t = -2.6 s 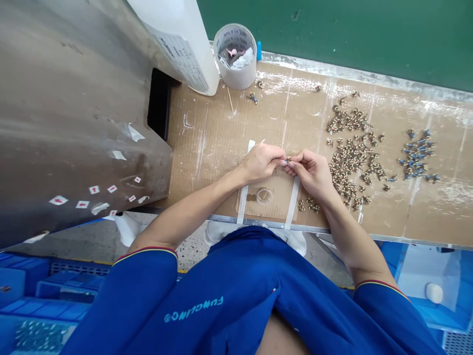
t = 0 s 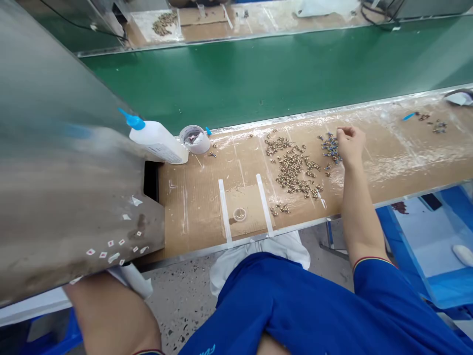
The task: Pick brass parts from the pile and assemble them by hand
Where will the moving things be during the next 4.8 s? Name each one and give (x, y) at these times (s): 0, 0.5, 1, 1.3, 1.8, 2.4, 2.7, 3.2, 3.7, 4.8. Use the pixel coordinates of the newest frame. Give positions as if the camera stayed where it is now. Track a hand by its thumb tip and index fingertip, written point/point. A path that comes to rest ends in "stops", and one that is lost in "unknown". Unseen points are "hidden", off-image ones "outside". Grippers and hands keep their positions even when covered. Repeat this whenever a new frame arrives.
wooden toothpick: hidden hidden hidden hidden (237, 211) (234, 217) (237, 217) (235, 213) (247, 177) (247, 177)
small blue part: hidden hidden hidden (233, 171) (238, 174) (240, 173) (241, 175) (244, 178) (247, 180) (247, 181)
right hand: (335, 133)/(334, 133) (312, 132)/(312, 137) (268, 144)/(269, 144) (236, 190)/(237, 191) (234, 214)/(238, 214) (233, 217)/(237, 221) (234, 217)/(240, 220) (235, 214)/(239, 218) (247, 171)/(252, 174) (245, 173)/(250, 176)

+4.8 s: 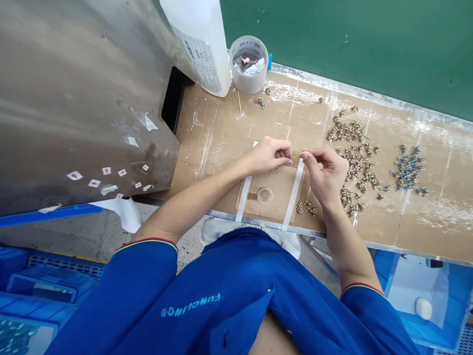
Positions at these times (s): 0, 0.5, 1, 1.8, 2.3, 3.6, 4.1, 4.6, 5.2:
wooden toothpick: (296, 156) (296, 157) (271, 189) hidden hidden hidden hidden hidden hidden
small brass part: hidden hidden hidden (326, 149) (309, 152) (295, 155) (293, 157) (291, 158) (293, 153)
right hand: (301, 150)/(299, 155) (301, 151)/(299, 157) (273, 193)/(274, 195) (328, 152)/(320, 150) (309, 153)/(307, 151) (293, 155)/(293, 156) (291, 158)/(293, 161) (287, 159)/(291, 163) (290, 155)/(292, 157)

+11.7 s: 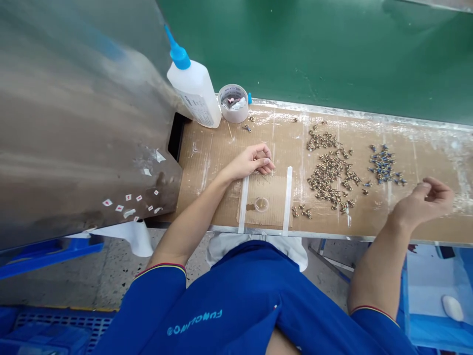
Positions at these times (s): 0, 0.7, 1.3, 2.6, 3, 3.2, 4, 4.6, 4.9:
wooden toothpick: hidden (261, 202) (259, 203) (282, 162) (282, 162) (281, 163) (275, 182) hidden hidden
left hand: (274, 163)/(267, 159) (281, 166)/(272, 163) (281, 168)/(274, 166) (277, 170)/(275, 168) stops

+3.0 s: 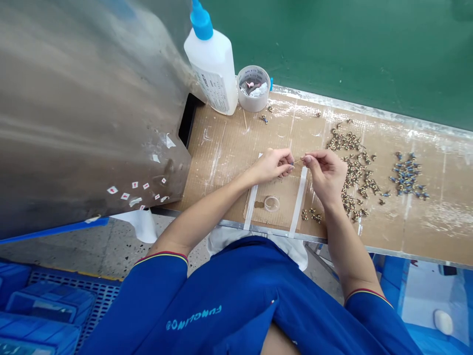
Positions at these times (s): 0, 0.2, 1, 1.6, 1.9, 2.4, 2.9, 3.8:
wooden toothpick: (299, 161) (299, 162) (292, 184) hidden hidden hidden hidden hidden
small brass part: hidden hidden hidden hidden (305, 210) (307, 155) (297, 160) (298, 165)
right hand: (304, 155)/(303, 158) (303, 155)/(302, 159) (296, 184)/(295, 187) (311, 206)/(307, 205) (306, 207)/(303, 211) (303, 155)/(305, 156) (295, 161)/(296, 163) (293, 165)/(296, 168)

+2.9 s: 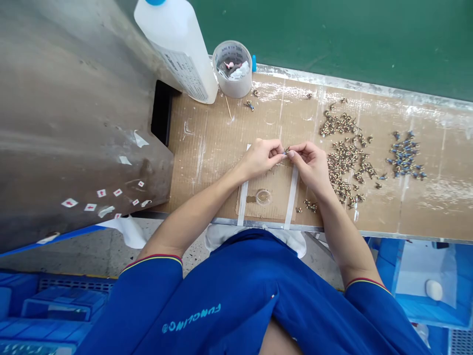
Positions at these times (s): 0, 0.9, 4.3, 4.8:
small blue part: hidden hidden (154, 263) (289, 143)
left hand: (285, 157)/(278, 160) (286, 159)/(280, 162) (180, 230)/(184, 243) (289, 149)/(294, 148)
right hand: (285, 151)/(287, 153) (284, 155)/(287, 158) (419, 174)/(431, 172) (297, 183)/(293, 180)

